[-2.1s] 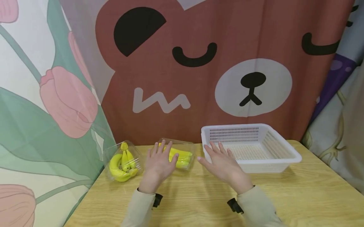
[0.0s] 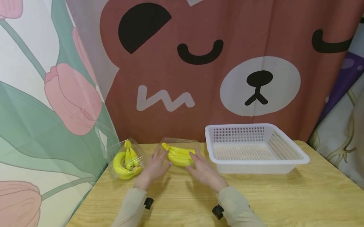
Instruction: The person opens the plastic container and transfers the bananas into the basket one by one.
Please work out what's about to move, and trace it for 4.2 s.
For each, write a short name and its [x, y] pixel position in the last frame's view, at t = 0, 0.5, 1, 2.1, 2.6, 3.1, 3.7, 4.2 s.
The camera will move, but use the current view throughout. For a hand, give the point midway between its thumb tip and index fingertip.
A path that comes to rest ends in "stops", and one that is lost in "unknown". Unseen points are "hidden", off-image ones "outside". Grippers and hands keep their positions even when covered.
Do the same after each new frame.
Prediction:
clear plastic clamshell container: [178, 153] [179, 153] [180, 158] [180, 160] [180, 160] [180, 159] stops
left hand: [171, 157] [174, 159] [173, 165] [166, 163] [165, 163] [166, 163] [165, 160] [160, 158]
right hand: [190, 160] [193, 158] [194, 163] [193, 166] [193, 166] [198, 166] [198, 155] [200, 154]

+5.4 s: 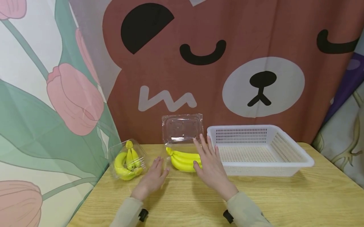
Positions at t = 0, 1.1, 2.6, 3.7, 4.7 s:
yellow banana bunch: [184, 161] [183, 160] [179, 158] [178, 153] [180, 141]
right hand: [195, 151] [188, 164] [183, 161] [181, 158] [183, 146]

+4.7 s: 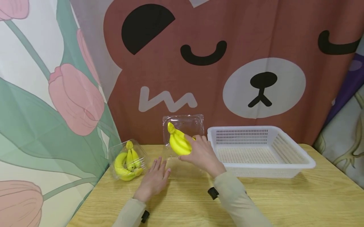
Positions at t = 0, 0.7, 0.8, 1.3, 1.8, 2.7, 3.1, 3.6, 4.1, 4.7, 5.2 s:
yellow banana bunch: [180, 142] [185, 142] [187, 141] [198, 139] [215, 137] [245, 140] [248, 140] [244, 139] [240, 144] [237, 149] [239, 150]
right hand: [183, 147] [188, 146] [189, 146] [201, 144] [217, 142] [246, 145] [249, 145] [247, 145] [244, 150] stops

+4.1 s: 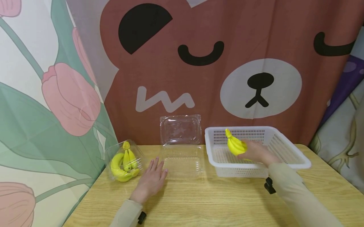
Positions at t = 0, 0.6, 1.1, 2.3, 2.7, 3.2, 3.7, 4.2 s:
yellow banana bunch: [237, 145] [234, 149] [235, 151] [239, 152] stops
right hand: [241, 150] [239, 155] [239, 152] [232, 145] [233, 146] [220, 148] [188, 154] [169, 159]

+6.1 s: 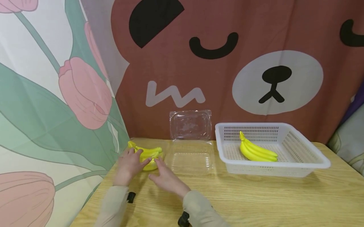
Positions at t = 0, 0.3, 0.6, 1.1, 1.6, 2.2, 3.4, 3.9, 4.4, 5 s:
clear plastic clamshell container: [144, 156] [145, 156] [146, 155] [146, 155] [145, 158] [142, 157] [174, 140] [198, 140] [222, 140] [239, 141]
yellow banana bunch: [146, 152] [146, 152] [145, 150] [146, 150] [145, 153] [142, 153] [174, 135] [198, 135] [220, 135] [237, 137]
yellow banana bunch: [148, 166] [148, 165] [144, 163] [144, 163] [143, 166] [141, 165] [177, 149] [202, 152] [225, 151] [244, 153]
left hand: [147, 157] [144, 153] [120, 149] [122, 152] [121, 155] [119, 153] [150, 135] [174, 135] [195, 134] [213, 136]
right hand: [153, 166] [153, 167] [154, 166] [154, 167] [156, 168] [155, 166] [200, 139] [227, 140] [254, 140] [276, 139]

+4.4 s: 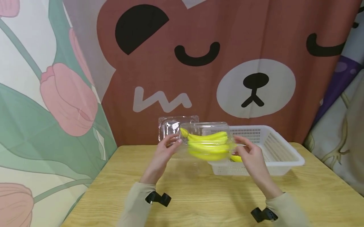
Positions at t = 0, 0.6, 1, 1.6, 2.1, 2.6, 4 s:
clear plastic clamshell container: [207, 143] [223, 143] [222, 143] [223, 145] [228, 163] [238, 192] [233, 199]
yellow banana bunch: [205, 137] [221, 139] [221, 139] [221, 140] [225, 158] [235, 185] [231, 191]
yellow banana bunch: [208, 152] [225, 153] [224, 153] [224, 155] [231, 176] [241, 206] [236, 212]
left hand: [182, 138] [199, 139] [198, 139] [197, 141] [198, 160] [208, 190] [207, 199]
right hand: [237, 142] [257, 139] [256, 140] [258, 143] [266, 161] [278, 194] [256, 206]

